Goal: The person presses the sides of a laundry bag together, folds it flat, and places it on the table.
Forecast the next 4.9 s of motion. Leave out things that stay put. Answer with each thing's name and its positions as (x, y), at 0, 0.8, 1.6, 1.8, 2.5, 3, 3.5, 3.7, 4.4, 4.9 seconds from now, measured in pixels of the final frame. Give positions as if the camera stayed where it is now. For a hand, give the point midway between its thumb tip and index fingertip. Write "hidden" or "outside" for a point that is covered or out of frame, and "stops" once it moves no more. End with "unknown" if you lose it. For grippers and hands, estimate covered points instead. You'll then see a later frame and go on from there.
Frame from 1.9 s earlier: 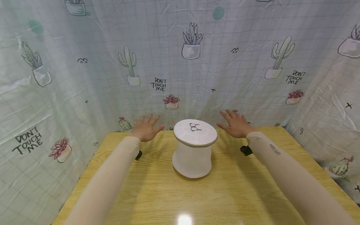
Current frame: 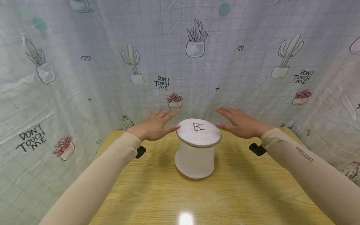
right hand: (216, 118) (208, 123) unknown

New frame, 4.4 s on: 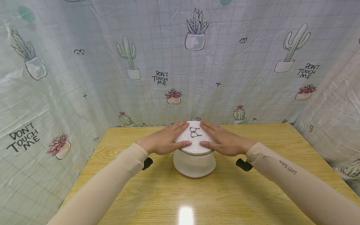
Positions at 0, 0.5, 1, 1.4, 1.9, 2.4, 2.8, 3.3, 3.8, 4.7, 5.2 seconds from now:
white mesh laundry bag: (195, 149) (195, 150) (194, 151) (194, 152) (193, 153) (193, 154) (193, 155) (193, 156) stops

